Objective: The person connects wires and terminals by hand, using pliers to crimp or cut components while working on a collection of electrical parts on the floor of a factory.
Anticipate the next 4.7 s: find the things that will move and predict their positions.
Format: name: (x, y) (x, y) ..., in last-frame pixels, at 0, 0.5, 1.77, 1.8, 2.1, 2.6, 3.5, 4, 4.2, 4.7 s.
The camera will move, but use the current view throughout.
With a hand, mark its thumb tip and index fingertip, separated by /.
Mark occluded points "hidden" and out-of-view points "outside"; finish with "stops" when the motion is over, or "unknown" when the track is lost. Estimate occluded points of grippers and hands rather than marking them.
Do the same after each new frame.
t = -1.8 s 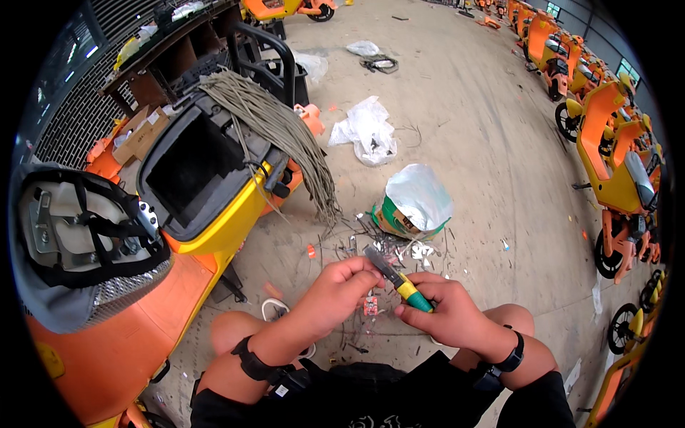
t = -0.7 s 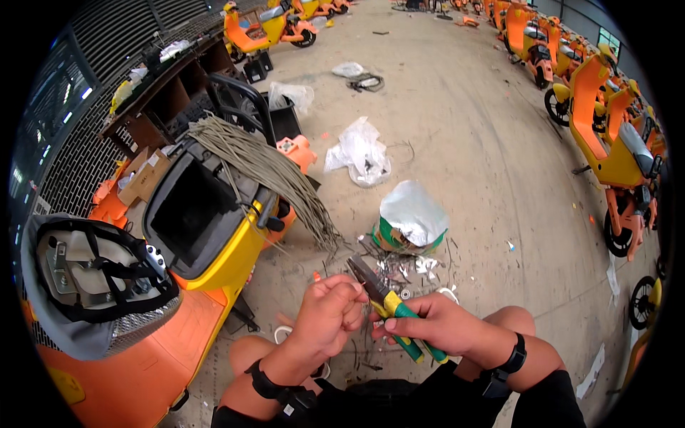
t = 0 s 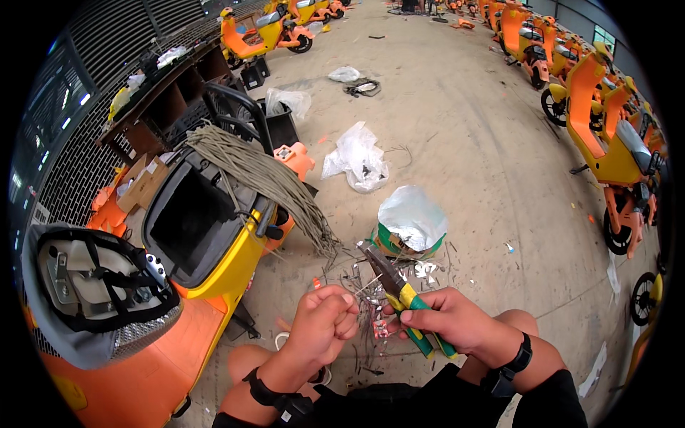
green and yellow pliers: (407, 300) (431, 289) (406, 311) (411, 304) (418, 276) (397, 288) (370, 319) (420, 331) (416, 331) (398, 347)
thin piece of wire: (365, 287) (371, 280) (372, 285) (377, 293) (386, 291) (378, 300) (320, 283) (294, 284) (315, 285) (339, 279)
left hand: (347, 296)/(347, 308) (337, 300)/(338, 310) (337, 274)/(352, 275) (338, 273)/(353, 275) (358, 288)/(374, 286) (362, 293)/(377, 291) (313, 283)/(325, 280) (284, 284)/(301, 286) (303, 282)/(320, 286) (330, 265)/(342, 275)
right hand: (402, 316)/(388, 316) (423, 300)/(412, 308) (417, 319)/(386, 317) (420, 315)/(390, 313) (404, 296)/(394, 291) (384, 309)/(380, 306) (372, 318)/(363, 315) (410, 341)/(418, 345) (405, 342)/(412, 343) (381, 313)/(388, 309)

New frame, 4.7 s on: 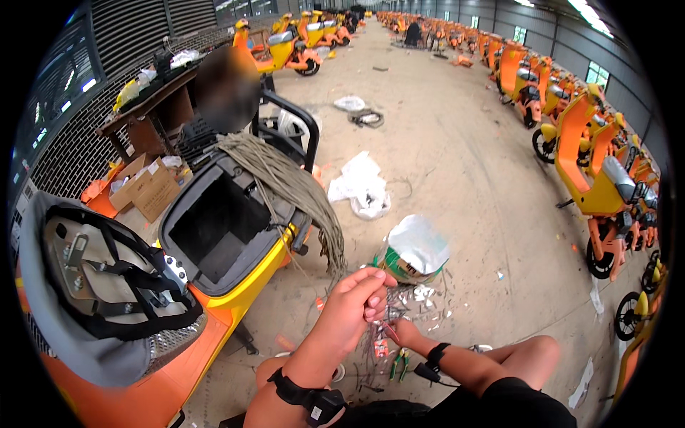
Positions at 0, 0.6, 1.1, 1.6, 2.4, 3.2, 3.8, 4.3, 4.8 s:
thin piece of wire: (387, 287) (411, 332) (409, 346) (415, 314) (406, 320) (410, 331) (408, 324) stops
left hand: (381, 275)/(390, 284) (411, 335)/(411, 347) (406, 348)/(411, 358) (411, 328)/(412, 318) (400, 325)/(407, 331) (406, 340)/(403, 344) (413, 334)/(406, 324) (408, 332)/(406, 325) (405, 328)/(406, 327)
right hand: (385, 331)/(391, 329) (419, 357)/(417, 329) (416, 353)/(416, 341) (415, 307)/(418, 328) (425, 343)/(421, 306) (415, 333)/(418, 332) (410, 319)/(416, 334) (411, 321)/(413, 335) (414, 327)/(409, 324)

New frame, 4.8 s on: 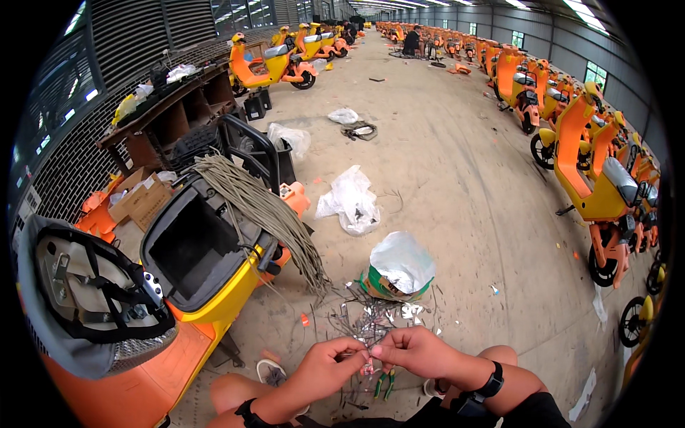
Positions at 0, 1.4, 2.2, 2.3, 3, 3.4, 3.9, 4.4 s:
thin piece of wire: (368, 351) (373, 354) (367, 346) (368, 347) (382, 347) (381, 346) (369, 360) (368, 356)
right hand: (373, 356)/(373, 351) (375, 346)/(379, 361) (386, 356)/(378, 327) (386, 356)/(378, 329) (383, 343)/(394, 359) (381, 342)/(387, 355) (384, 372)/(375, 358) (372, 358)/(375, 362)

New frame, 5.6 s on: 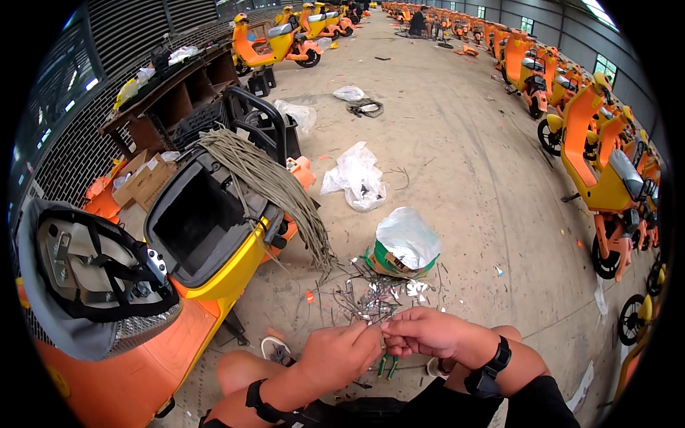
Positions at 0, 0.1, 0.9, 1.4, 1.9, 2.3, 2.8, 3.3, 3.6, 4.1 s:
thin piece of wire: (381, 324) (381, 324) (374, 329) (385, 315) (372, 340) (350, 392) (343, 375) (364, 330) (347, 345) (342, 348)
left hand: (375, 341)/(372, 336) (374, 340)/(372, 336) (375, 336)/(378, 338) (383, 333)/(374, 334) (373, 343)/(375, 346) (338, 388)/(344, 392) (337, 373)/(342, 376) (359, 332)/(361, 335) (347, 350)/(345, 352) (340, 355)/(336, 353)
right hand: (383, 325)/(387, 342) (383, 324)/(387, 342) (386, 335)/(386, 329) (392, 324)/(392, 320) (391, 350)/(382, 342) (369, 394)/(359, 389) (360, 390)/(347, 374) (381, 340)/(378, 330) (354, 348)/(358, 342) (346, 354)/(346, 345)

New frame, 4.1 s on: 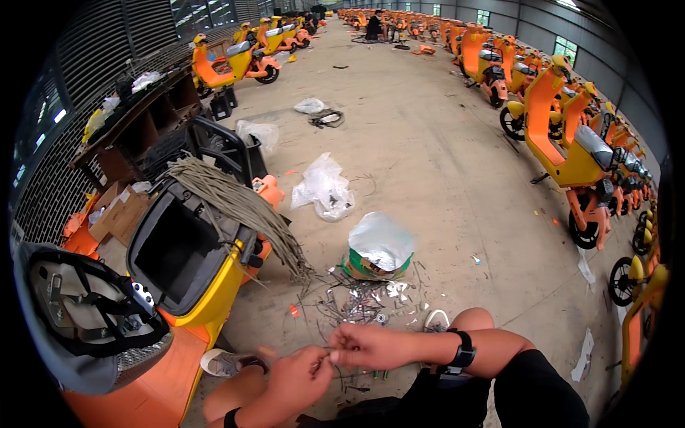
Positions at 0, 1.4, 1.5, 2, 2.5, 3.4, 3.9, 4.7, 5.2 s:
thin piece of wire: (330, 353) (315, 367) (313, 361) (325, 367) (321, 360) (339, 317) (280, 341) (282, 331) (283, 329)
left hand: (330, 360)/(325, 359) (312, 379)/(308, 378) (311, 375)/(304, 374) (325, 369)/(327, 372) (317, 362)/(320, 364) (315, 344)/(332, 347) (249, 327)/(273, 318) (260, 330)/(279, 329) (257, 329)/(276, 329)
right hand: (335, 359)/(333, 350) (316, 360)/(323, 375) (312, 356)/(323, 371) (335, 379)/(322, 364) (327, 364)/(326, 354) (353, 293)/(347, 289) (301, 348)/(300, 331) (306, 336)/(313, 329) (308, 334)/(314, 344)

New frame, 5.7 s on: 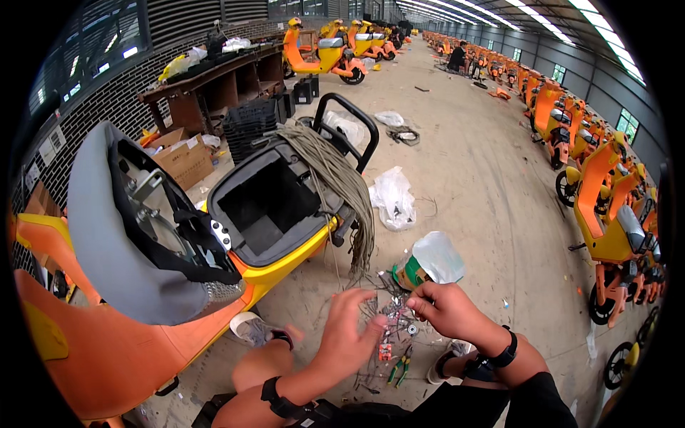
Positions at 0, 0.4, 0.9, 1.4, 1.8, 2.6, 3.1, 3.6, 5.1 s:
thin piece of wire: (398, 307) (404, 319) (405, 320) (394, 327) (405, 338) (412, 352) (415, 354) (380, 341) (412, 326)
left hand: (377, 310)/(366, 291) (396, 325)/(401, 333) (388, 332)/(392, 343) (388, 331)/(390, 341) (399, 340)/(401, 347) (407, 354)/(406, 362) (405, 357)/(404, 365) (369, 339)/(372, 350) (405, 327)/(404, 331)
right hand: (410, 303)/(414, 305) (413, 308)/(421, 314) (418, 308)/(422, 311) (422, 329)/(425, 304) (416, 342)/(414, 333) (422, 353)/(424, 348) (431, 353)/(432, 349) (470, 325)/(470, 320) (422, 330)/(420, 327)

